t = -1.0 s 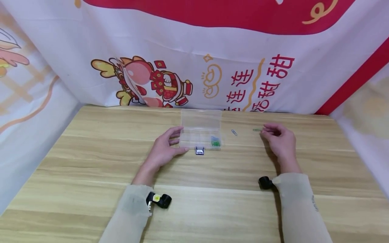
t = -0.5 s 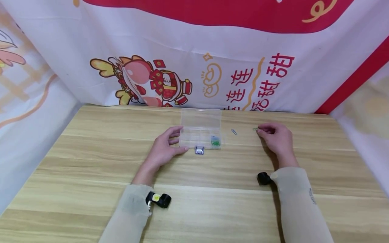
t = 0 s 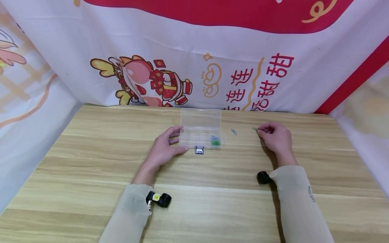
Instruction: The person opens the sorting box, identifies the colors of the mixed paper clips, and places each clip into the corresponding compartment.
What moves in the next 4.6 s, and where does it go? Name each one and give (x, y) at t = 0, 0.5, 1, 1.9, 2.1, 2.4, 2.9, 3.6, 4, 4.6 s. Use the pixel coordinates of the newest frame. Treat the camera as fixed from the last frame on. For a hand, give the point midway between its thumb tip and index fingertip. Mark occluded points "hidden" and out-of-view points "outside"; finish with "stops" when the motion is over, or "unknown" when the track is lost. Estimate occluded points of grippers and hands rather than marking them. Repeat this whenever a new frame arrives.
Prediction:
green paper clip: (256, 129) (256, 129) (258, 129) (249, 127) (242, 127) (233, 129) (217, 136) (216, 140) hidden hidden
right hand: (255, 130) (256, 131) (257, 129) (247, 127) (242, 128) (233, 130) (217, 136) (215, 138) (218, 137) (238, 133)

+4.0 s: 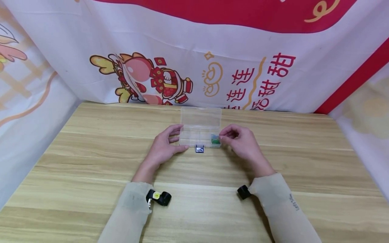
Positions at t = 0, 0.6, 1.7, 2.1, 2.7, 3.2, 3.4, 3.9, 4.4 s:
blue paper clip: (234, 131) (234, 131) (236, 130) (238, 130) (240, 129) (233, 125) (228, 126) (220, 128) hidden
right hand: (219, 136) (238, 132) (236, 131) (237, 131) (239, 129) (232, 126) (227, 127) (220, 129) unknown

